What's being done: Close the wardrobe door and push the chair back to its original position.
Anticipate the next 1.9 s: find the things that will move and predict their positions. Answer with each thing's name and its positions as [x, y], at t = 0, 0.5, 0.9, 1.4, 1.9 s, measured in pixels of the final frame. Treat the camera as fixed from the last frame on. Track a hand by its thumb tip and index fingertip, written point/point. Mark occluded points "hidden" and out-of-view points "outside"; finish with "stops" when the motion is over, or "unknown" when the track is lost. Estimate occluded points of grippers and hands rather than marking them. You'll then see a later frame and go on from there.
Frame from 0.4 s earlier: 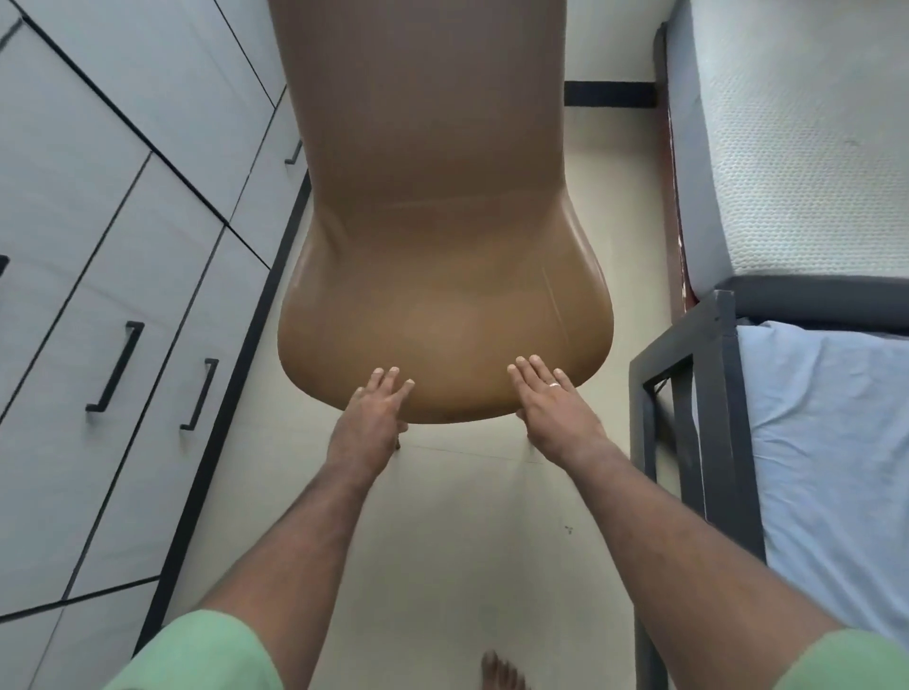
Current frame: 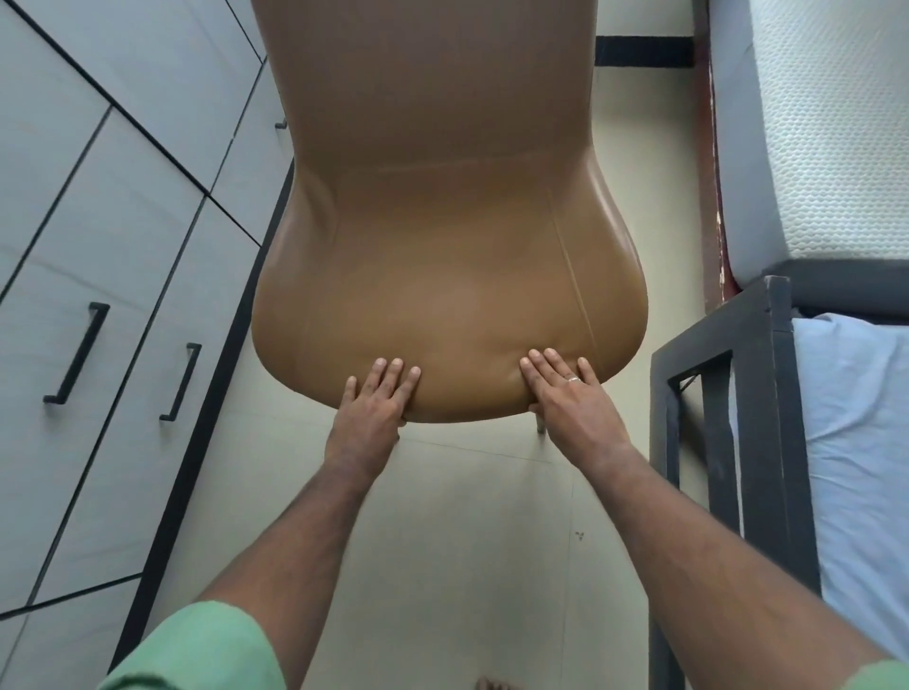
brown leather chair: [449, 211] [428, 162] [422, 91] [431, 20] outside
left hand: [391, 412]/[410, 359] [360, 344]/[385, 287] [347, 252]/[378, 209] [346, 173]/[386, 130] [383, 101]/[408, 66]
right hand: [535, 400]/[528, 355] [498, 328]/[473, 285] [481, 261]/[458, 212] [480, 186]/[462, 137] [496, 111]/[478, 65]

